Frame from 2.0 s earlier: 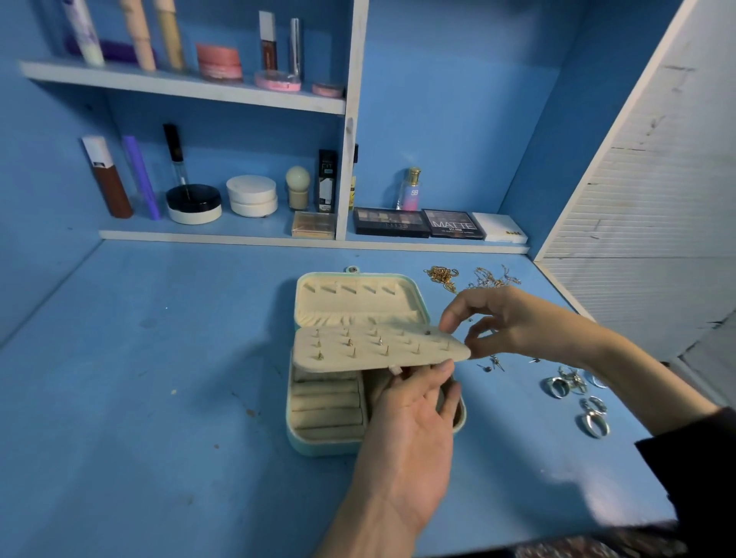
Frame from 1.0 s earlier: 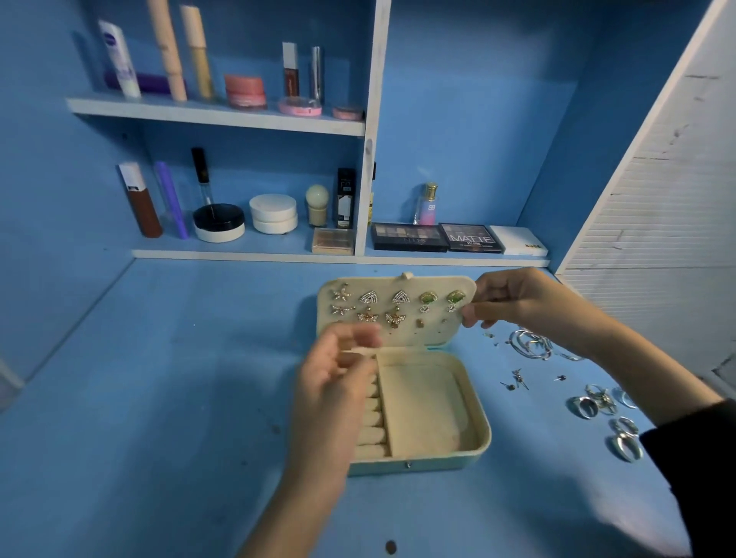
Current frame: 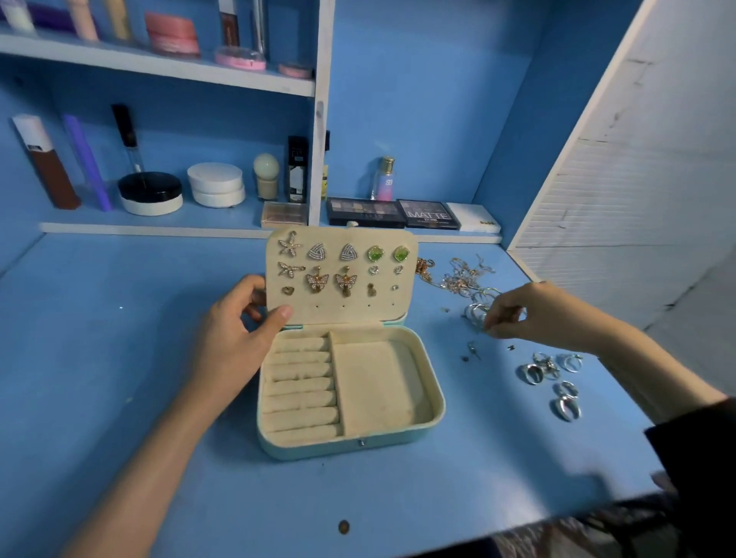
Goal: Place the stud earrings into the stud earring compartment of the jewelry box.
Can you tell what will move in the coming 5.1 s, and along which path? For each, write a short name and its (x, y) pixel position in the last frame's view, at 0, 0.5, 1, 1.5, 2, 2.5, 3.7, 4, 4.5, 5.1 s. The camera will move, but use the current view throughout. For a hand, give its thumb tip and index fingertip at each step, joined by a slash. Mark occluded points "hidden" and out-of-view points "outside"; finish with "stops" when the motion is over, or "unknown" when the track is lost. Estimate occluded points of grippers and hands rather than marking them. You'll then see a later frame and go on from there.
small silver stud earring: hidden hidden hidden hidden (372, 322) (289, 314) hidden hidden hidden hidden
right hand: (491, 334)/(486, 334) (516, 351)/(510, 351) (472, 339)/(483, 339) (470, 342)/(476, 344) (379, 324)/(374, 324) (293, 317)/(283, 311) (325, 307)/(323, 306) (394, 296)/(389, 296) (458, 297)/(452, 300) (473, 312)/(458, 316)

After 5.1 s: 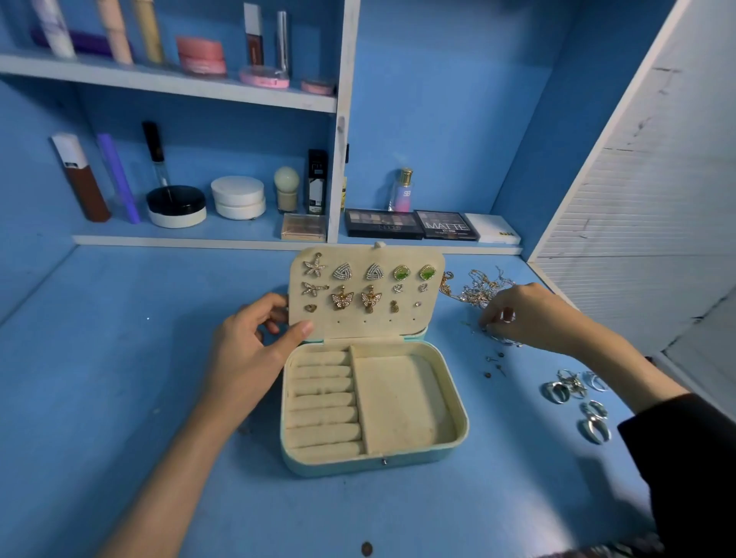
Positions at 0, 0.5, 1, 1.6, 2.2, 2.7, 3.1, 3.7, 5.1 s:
cream hinged earring panel: (366, 292) (368, 301) (378, 336) (381, 349) (380, 347) (379, 343) (377, 353) stops
tiny earring back: hidden (483, 322) (421, 275) (316, 327) (311, 326) (309, 332) (308, 338) (315, 335) (309, 339)
left hand: (311, 325)/(306, 317) (314, 330)/(303, 320) (308, 344)/(303, 330) (304, 350)/(291, 340) (303, 347)/(286, 339) (302, 348)/(284, 335) (305, 349)/(281, 336) (306, 344)/(280, 332) (310, 348)/(282, 333)
right hand: (494, 326)/(479, 330) (490, 323)/(485, 327) (430, 281)/(431, 287) (319, 325)/(318, 330) (312, 326)/(312, 332) (312, 323)/(311, 331) (304, 333)/(310, 334) (319, 334)/(313, 338) (307, 334)/(310, 339)

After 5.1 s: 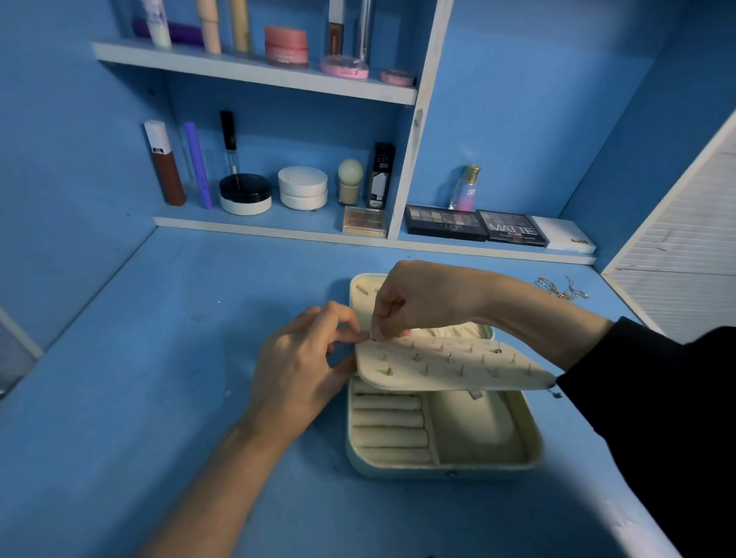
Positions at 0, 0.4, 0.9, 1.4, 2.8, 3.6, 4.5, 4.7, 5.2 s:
cream hinged earring panel: (449, 362) (447, 360) (446, 332) (431, 291) (425, 294) stops
small silver stud earring: hidden hidden hidden hidden (548, 358) (406, 322) stops
left hand: (379, 349)/(352, 330) (373, 352)/(353, 329) (380, 335)/(351, 319) (381, 318)/(362, 300) (364, 311)/(363, 298) stops
right hand: (372, 332)/(374, 338) (380, 328)/(380, 335) (454, 220)/(458, 240) (476, 281)/(476, 297) (551, 357)/(549, 360) (411, 326)/(406, 322) (509, 310)/(503, 311) (548, 320)/(542, 321) (545, 333)/(538, 333)

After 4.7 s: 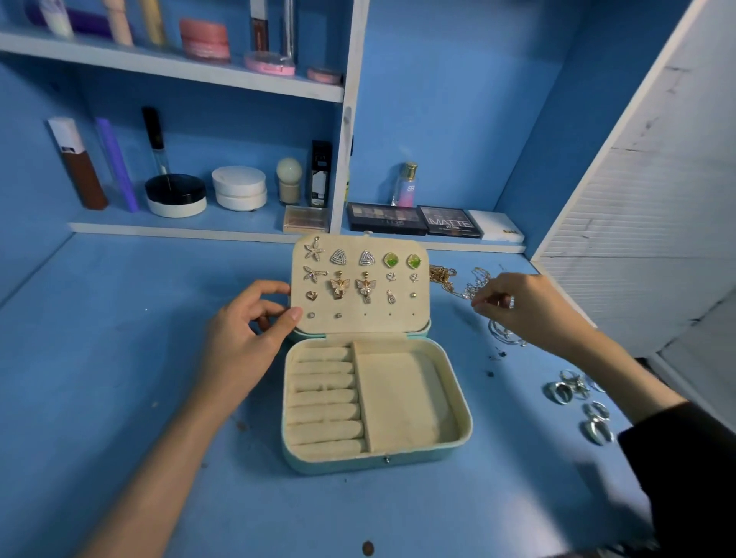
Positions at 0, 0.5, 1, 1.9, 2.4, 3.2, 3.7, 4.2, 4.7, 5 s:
cream hinged earring panel: (360, 285) (360, 285) (360, 285) (364, 283) (373, 298) (381, 348) stops
tiny earring back: hidden hidden hidden (463, 317) (469, 295) (349, 316) (345, 323) (342, 321) stops
left hand: (303, 306)/(296, 294) (301, 309)/(298, 294) (300, 309)/(297, 295) (343, 315)/(302, 296) (344, 320)/(297, 301) (339, 350)/(307, 302) (339, 349)/(306, 301) (335, 344)/(305, 295) (336, 343)/(306, 294) (346, 340)/(306, 293)
right hand: (480, 306)/(475, 307) (479, 318)/(472, 318) (466, 320)/(465, 324) (469, 320)/(466, 326) (474, 295)/(471, 297) (358, 315)/(348, 317) (349, 321)/(347, 326) (348, 321)/(343, 326) (347, 323)/(340, 325) (343, 318)/(340, 321)

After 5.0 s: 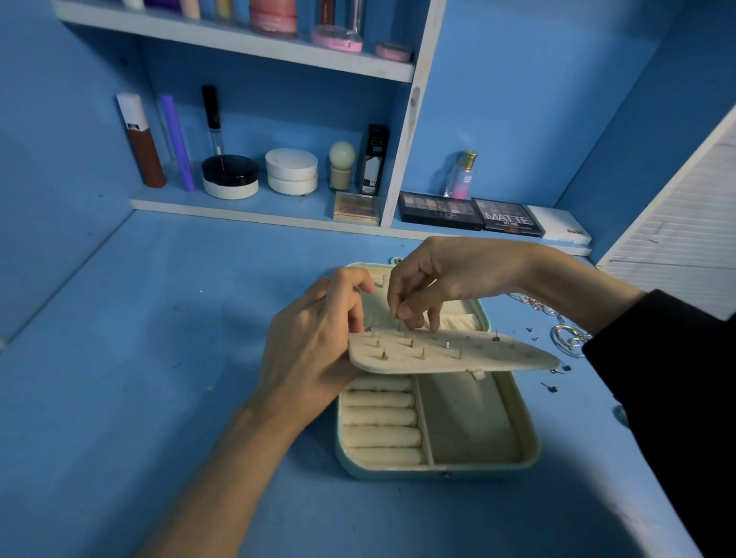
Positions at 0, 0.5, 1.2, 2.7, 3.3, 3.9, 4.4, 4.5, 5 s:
cream hinged earring panel: (445, 351) (445, 351) (445, 353) (445, 326) (425, 282) stops
small silver stud earring: hidden hidden hidden hidden hidden (559, 374) (533, 351) (509, 335) (428, 317)
left hand: (408, 342)/(367, 288) (417, 332)/(365, 289) (410, 339)/(365, 288) (404, 339)/(358, 282) (399, 314)/(355, 277) (381, 307)/(365, 272) (377, 299)/(367, 271) (377, 299)/(368, 271) (366, 299)/(362, 268)
right hand: (399, 315)/(397, 319) (403, 318)/(400, 323) (406, 324)/(398, 326) (470, 283)/(453, 283) (527, 314)/(514, 313) (551, 375)/(564, 372) (532, 350)/(534, 353) (508, 334)/(506, 336) (435, 321)/(428, 318)

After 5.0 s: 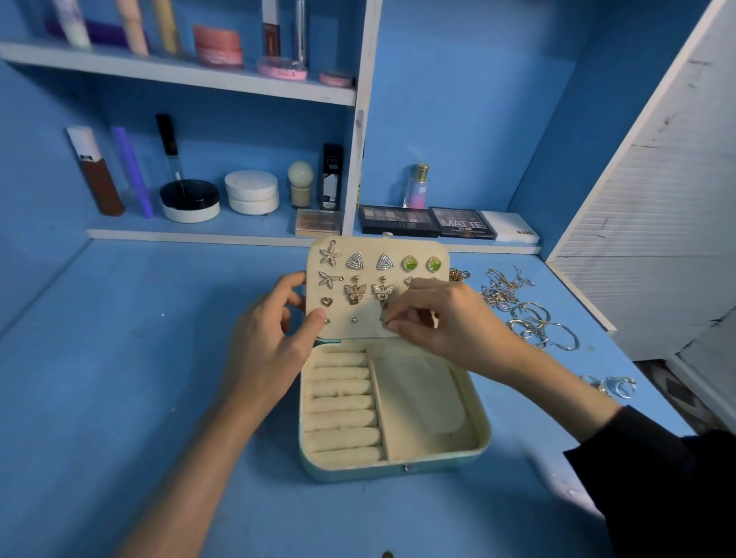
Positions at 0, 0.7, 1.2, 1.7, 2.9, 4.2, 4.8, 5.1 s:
cream hinged earring panel: (377, 288) (376, 288) (375, 289) (375, 290) (375, 289) (381, 292) (387, 314) (385, 338)
left hand: (322, 309)/(319, 280) (320, 310)/(319, 274) (322, 311)/(321, 274) (320, 312)/(323, 276) (318, 312)/(322, 271) (363, 340)/(384, 330) (360, 333)/(370, 322) (320, 309)/(377, 308)
right hand: (391, 325)/(385, 323) (415, 297)/(407, 298) (491, 316)/(483, 319) (472, 321)/(471, 325) (467, 335)/(464, 336) (415, 260)/(412, 262) (439, 310)/(435, 305) (456, 363)/(452, 357)

